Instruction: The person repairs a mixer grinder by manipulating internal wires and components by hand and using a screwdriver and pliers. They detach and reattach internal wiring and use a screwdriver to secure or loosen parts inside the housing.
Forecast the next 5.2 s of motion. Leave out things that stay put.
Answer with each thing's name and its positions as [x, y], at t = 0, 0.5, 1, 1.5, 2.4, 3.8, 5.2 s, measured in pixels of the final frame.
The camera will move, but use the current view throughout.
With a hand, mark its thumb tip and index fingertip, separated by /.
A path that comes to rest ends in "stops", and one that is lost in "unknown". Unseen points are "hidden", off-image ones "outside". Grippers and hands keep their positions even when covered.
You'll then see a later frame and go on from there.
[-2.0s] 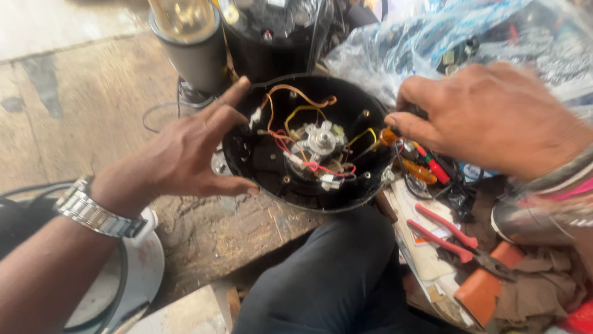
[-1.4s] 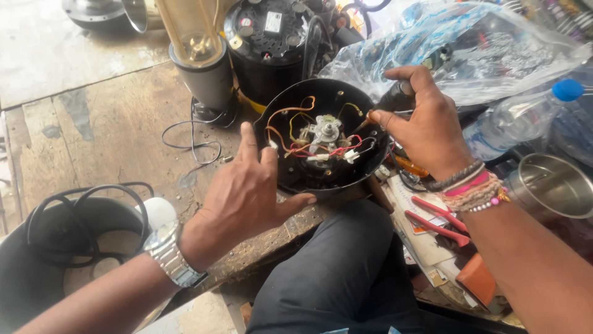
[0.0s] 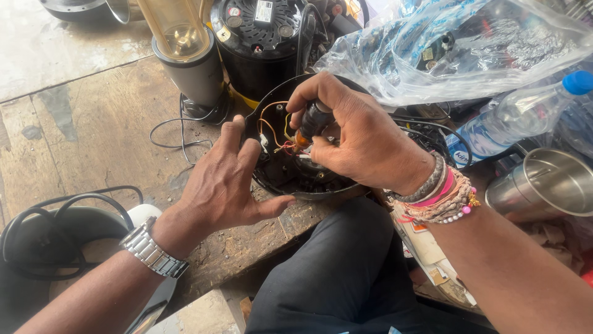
screwdriver with black and orange handle: [303, 137] [300, 128] [291, 127] stops
right hand: [311, 141]/[295, 107] [275, 136]/[266, 81] [281, 137]/[276, 77] [273, 135]/[263, 78] [277, 140]/[273, 82] [280, 144]/[275, 77] [278, 140]/[277, 77]

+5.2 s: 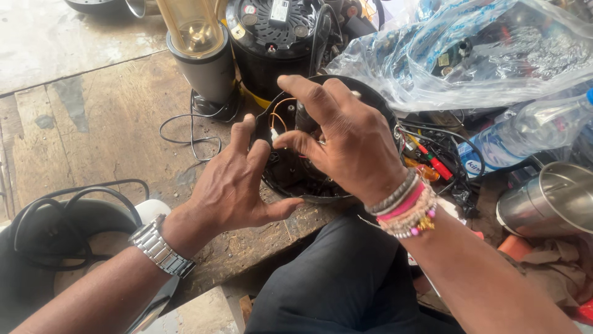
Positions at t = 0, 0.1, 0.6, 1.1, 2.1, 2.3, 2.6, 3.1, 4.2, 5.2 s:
right hand: [290, 140]/[292, 75] [287, 140]/[279, 81] [283, 134]/[283, 79] [292, 138]/[292, 79] [284, 139]/[288, 70] [275, 138]/[273, 78] [284, 135]/[282, 79] [283, 137]/[276, 80] [279, 140]/[277, 84] [273, 151]/[260, 91]

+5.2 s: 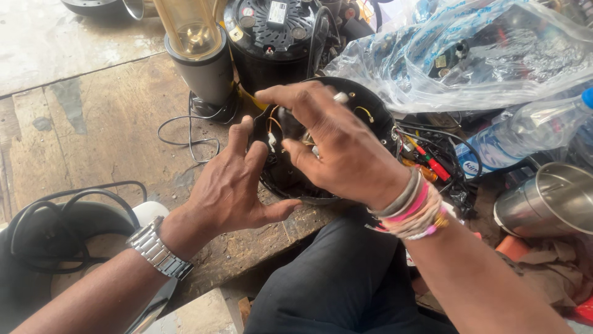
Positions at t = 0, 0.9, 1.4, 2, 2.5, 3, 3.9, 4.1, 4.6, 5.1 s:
left hand: [296, 205]/[255, 157] [293, 204]/[252, 158] [295, 206]/[253, 160] [297, 210]/[255, 157] [300, 210]/[255, 158] [290, 181]/[276, 152] [288, 182]/[274, 153] [289, 182]/[274, 152] [289, 181]/[275, 151] [288, 182]/[277, 148]
right hand: [270, 155]/[256, 96] [271, 148]/[257, 90] [283, 141]/[265, 87] [271, 149]/[264, 85] [280, 145]/[274, 90] [287, 137]/[278, 82] [288, 148]/[263, 107] [281, 132]/[291, 76] [280, 141]/[296, 119] [288, 148]/[303, 115]

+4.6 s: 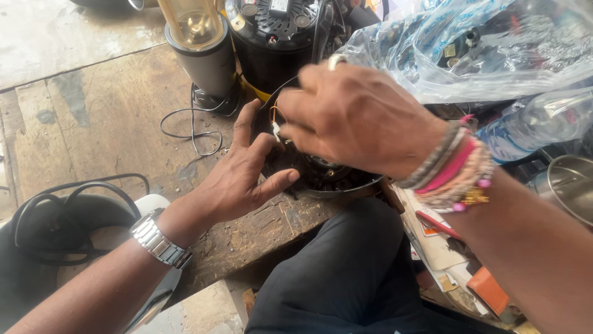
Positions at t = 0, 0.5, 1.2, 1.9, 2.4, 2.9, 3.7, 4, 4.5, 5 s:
screwdriver with black and orange handle: hidden hidden hidden hidden [306, 138] [305, 134] [324, 164] [438, 156] [277, 247] [275, 222]
left hand: [293, 176]/[278, 146] [292, 177]/[280, 143] [292, 178]/[280, 141] [292, 174]/[277, 147] [291, 189]/[246, 109] [293, 194]/[248, 109] [277, 170]/[240, 108] [274, 157]/[249, 96] [253, 143]/[260, 104] [265, 200]/[270, 158]
right hand: [284, 135]/[299, 113] [291, 142]/[306, 109] [288, 131]/[320, 107] [274, 120]/[300, 98] [297, 139]/[306, 99] [295, 126]/[312, 99] [315, 149]/[323, 101] [478, 162]/[528, 107] [295, 253]/[304, 245] [292, 230]/[291, 222]

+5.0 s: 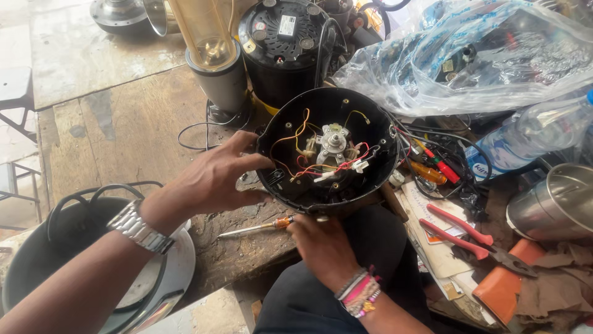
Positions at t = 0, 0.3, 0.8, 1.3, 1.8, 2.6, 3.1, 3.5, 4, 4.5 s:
black mixer grinder housing with motor and wires: [328, 150] [333, 142] [335, 140] [339, 140] [340, 138] [340, 137] [337, 131] [316, 137] stops
left hand: [268, 202]/[274, 163] [300, 205]/[287, 176] [290, 193]/[294, 167] [317, 199]/[313, 184] [333, 184]/[325, 181] [329, 188]/[323, 184] [324, 192]/[316, 187] [345, 201]/[339, 183] [371, 168]/[359, 149] [359, 172]/[359, 158]
right hand: [296, 235]/[295, 227] [321, 226]/[329, 208] [310, 211]/[330, 190] [360, 201]/[358, 190] [353, 199]/[363, 183] [347, 202]/[365, 179] [330, 196]/[365, 185] [363, 174]/[369, 144] [344, 214]/[350, 196] [426, 163]/[427, 154]

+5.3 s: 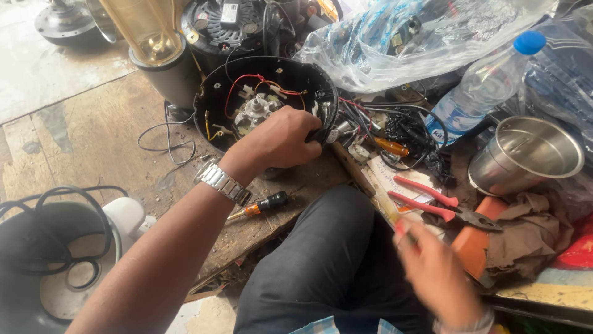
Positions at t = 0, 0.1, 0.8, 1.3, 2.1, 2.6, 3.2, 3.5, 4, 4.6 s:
black mixer grinder housing with motor and wires: [266, 115] [265, 118] [264, 120] [265, 118] [268, 121] [271, 115] [265, 116] [281, 130] [269, 149] [267, 146]
long screwdriver with red handle: [389, 212] [367, 226] [344, 231] [365, 225] [379, 206] [419, 213] [443, 194] [475, 159] [413, 92] [388, 47]
left hand: [314, 145]/[311, 137] [326, 134]/[310, 141] [327, 125]/[307, 139] [328, 130]/[310, 139] [331, 148]/[313, 146] [328, 144]/[308, 145] [330, 139]/[308, 140] [316, 93]/[293, 101] [278, 87]/[266, 104] [284, 85]/[274, 98]
right hand: [397, 231]/[400, 211] [374, 259]/[379, 231] [352, 259]/[344, 241] [367, 227]/[355, 203] [378, 206]/[359, 191] [415, 210]/[399, 205] [397, 183]/[396, 178] [416, 140]/[416, 139] [355, 95]/[359, 94] [317, 76]/[324, 72]

